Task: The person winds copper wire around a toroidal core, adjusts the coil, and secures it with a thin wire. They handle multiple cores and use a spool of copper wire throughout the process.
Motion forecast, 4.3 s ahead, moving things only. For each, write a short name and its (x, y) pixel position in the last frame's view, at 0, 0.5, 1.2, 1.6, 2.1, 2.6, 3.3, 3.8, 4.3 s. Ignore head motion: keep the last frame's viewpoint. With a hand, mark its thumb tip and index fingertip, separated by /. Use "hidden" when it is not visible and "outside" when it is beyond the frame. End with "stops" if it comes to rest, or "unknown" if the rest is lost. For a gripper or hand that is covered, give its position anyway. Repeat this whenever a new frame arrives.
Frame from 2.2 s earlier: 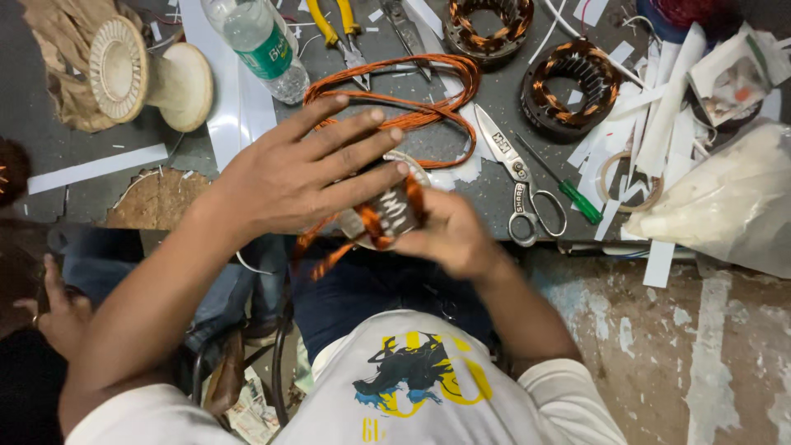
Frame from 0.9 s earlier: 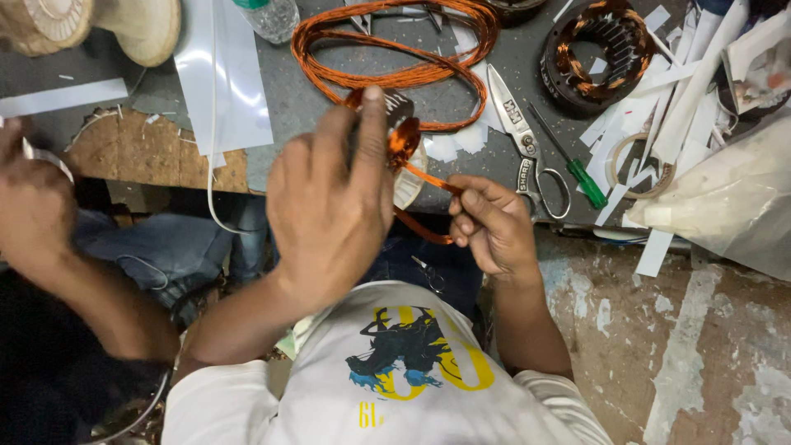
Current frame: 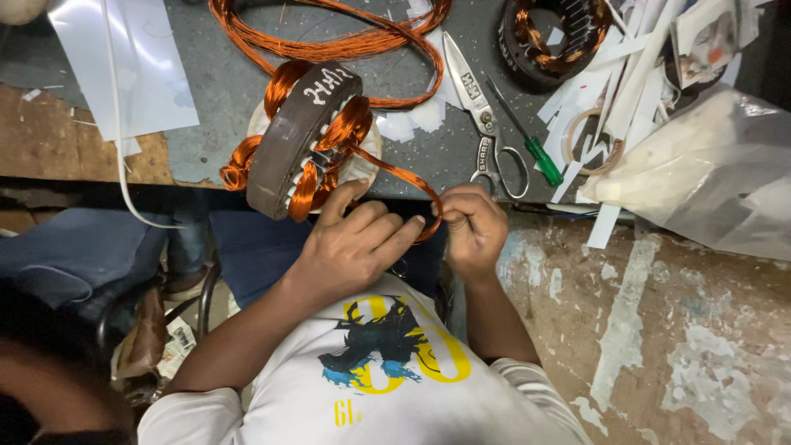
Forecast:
stator core with copper windings and white lettering: (305, 140) (307, 138) (310, 137) (312, 134) (289, 130) (302, 132) (311, 117) (334, 94) (323, 137)
left hand: (400, 241)/(418, 221) (404, 240)/(419, 218) (400, 240)/(420, 219) (403, 239)/(417, 217) (399, 238)/(418, 210) (423, 222)/(420, 210) (418, 188)/(443, 157) (429, 213)/(439, 196) (368, 224)/(360, 214)
right hand: (449, 207)/(444, 206) (452, 207)/(454, 202) (488, 185)/(491, 178) (458, 204)/(457, 190) (428, 217)/(427, 194) (450, 191)/(439, 187) (460, 184)/(447, 180) (397, 213)/(395, 174) (374, 193)/(372, 173)

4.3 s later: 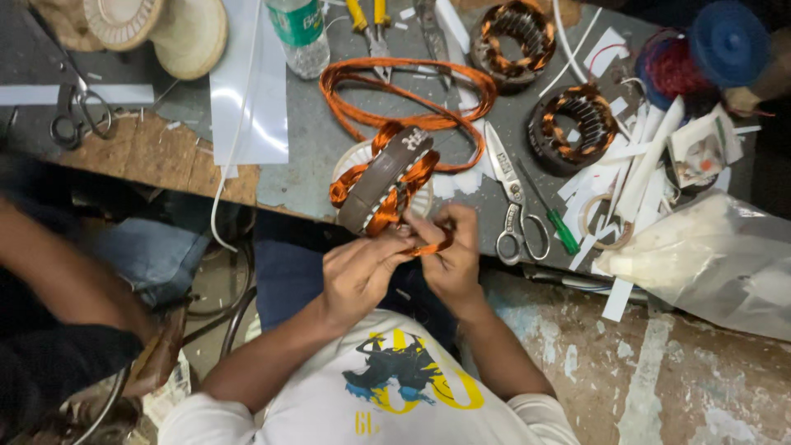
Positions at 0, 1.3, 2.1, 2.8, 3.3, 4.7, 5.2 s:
stator core with copper windings and white lettering: (386, 180) (375, 186) (372, 184) stops
left hand: (410, 253)/(406, 243) (357, 203)/(376, 181) (330, 197)/(348, 165) (322, 197)/(345, 176) (345, 189)/(354, 170) (336, 185)/(349, 173) (336, 193)/(347, 173)
right hand: (416, 232)/(418, 214) (408, 224)/(404, 204) (408, 223)/(399, 208) (404, 223)/(392, 201) (404, 223)/(397, 206) (390, 215)/(400, 199) (407, 227)/(402, 218)

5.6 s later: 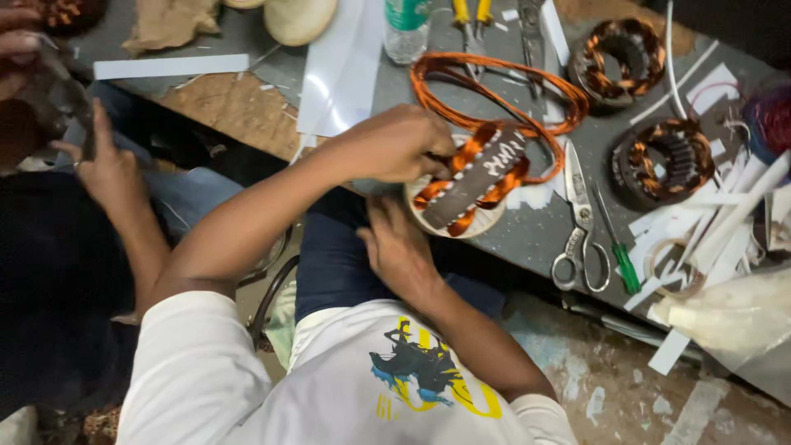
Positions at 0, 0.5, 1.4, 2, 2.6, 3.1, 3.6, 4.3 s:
small white insulation paper piece: hidden hidden (513, 237) (490, 231) (499, 228) (498, 228) hidden hidden
right hand: (363, 233)/(371, 203) (372, 213)/(370, 192) (510, 246)/(521, 229) (485, 240)/(505, 224) (490, 237)/(512, 220) (494, 232)/(507, 222) (491, 204)/(497, 193) (490, 216)/(487, 202)

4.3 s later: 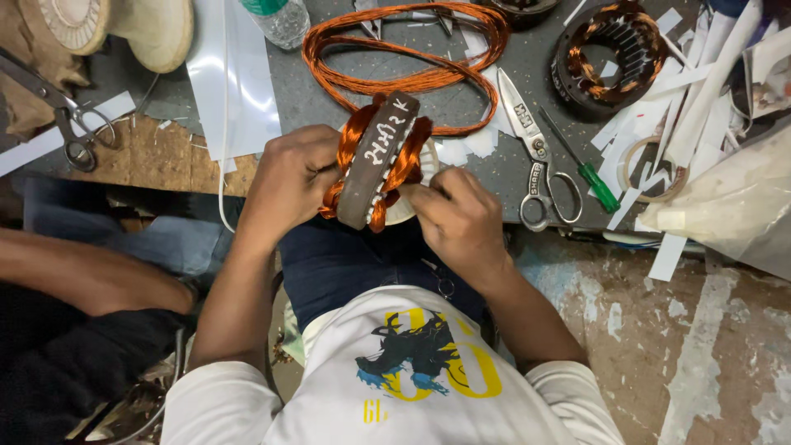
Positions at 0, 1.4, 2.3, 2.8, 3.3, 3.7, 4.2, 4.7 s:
left hand: (336, 169)/(343, 149) (333, 182)/(350, 167) (361, 156)/(363, 143) (360, 164)/(360, 140) (356, 162)/(355, 139) (355, 160)/(352, 138) (359, 161)/(354, 144) (354, 154)/(348, 141)
right hand: (415, 199)/(404, 188) (425, 175)/(408, 159) (416, 168)/(411, 146) (417, 164)/(415, 148) (418, 161)/(413, 142) (411, 157)/(414, 141) (405, 159)/(401, 145) (495, 163)/(499, 152)

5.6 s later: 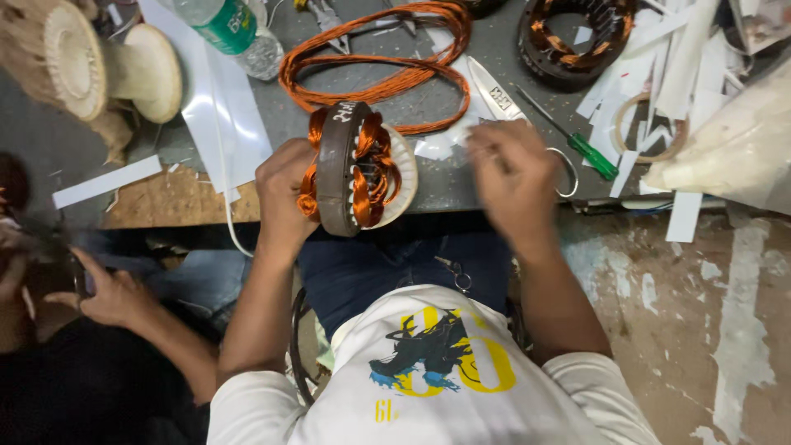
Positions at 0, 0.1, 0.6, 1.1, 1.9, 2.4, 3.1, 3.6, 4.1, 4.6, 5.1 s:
stator core with copper windings and white lettering: (347, 168) (351, 168) (357, 166) (369, 162) (348, 163) (348, 163) (348, 163) (348, 163) (360, 157) (359, 157) (357, 165)
small white insulation paper piece: hidden hidden hidden hidden hidden (432, 243) (411, 242) (391, 253) hidden hidden hidden
left hand: (341, 174)/(332, 162) (344, 176)/(338, 159) (343, 186)/(333, 153) (333, 175)/(328, 160) (273, 176)/(261, 166) (422, 262)/(420, 242) (384, 248)/(384, 239) (375, 261)/(371, 253) (338, 159)/(339, 140) (346, 156)/(343, 148) (343, 159)/(343, 148)
right hand: (469, 149)/(472, 134) (395, 183)/(400, 156) (389, 165)/(388, 154) (389, 170)/(393, 159) (461, 164)/(461, 143) (448, 243)/(444, 232) (429, 235)/(433, 227) (406, 262)/(410, 250) (407, 157)/(410, 150) (400, 158)/(402, 150) (423, 177)/(387, 155)

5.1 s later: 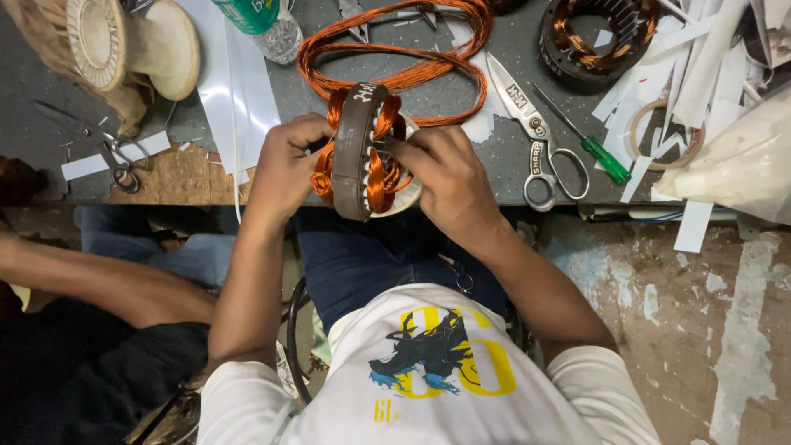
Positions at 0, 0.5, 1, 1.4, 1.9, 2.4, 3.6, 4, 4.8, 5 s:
stator core with copper windings and white lettering: (361, 151) (362, 151) (367, 154) (376, 153) (381, 171) (381, 144) (388, 164) (417, 148) (421, 158) (412, 151)
left hand: (346, 146)/(347, 135) (302, 175)/(313, 173) (315, 163)/(333, 157) (340, 171)/(343, 161) (363, 164)/(363, 102) (352, 195)/(330, 116) (360, 196)/(356, 186) (366, 186)/(381, 175) (416, 236)/(381, 201) (404, 226)/(372, 190)
right hand: (426, 169)/(392, 143) (417, 179)/(402, 168) (413, 192)/(409, 167) (419, 184)/(422, 168) (416, 193)/(432, 142) (447, 166)/(460, 144) (415, 215)/(428, 207) (431, 194)/(448, 195) (425, 205)/(439, 207) (424, 200)/(439, 198)

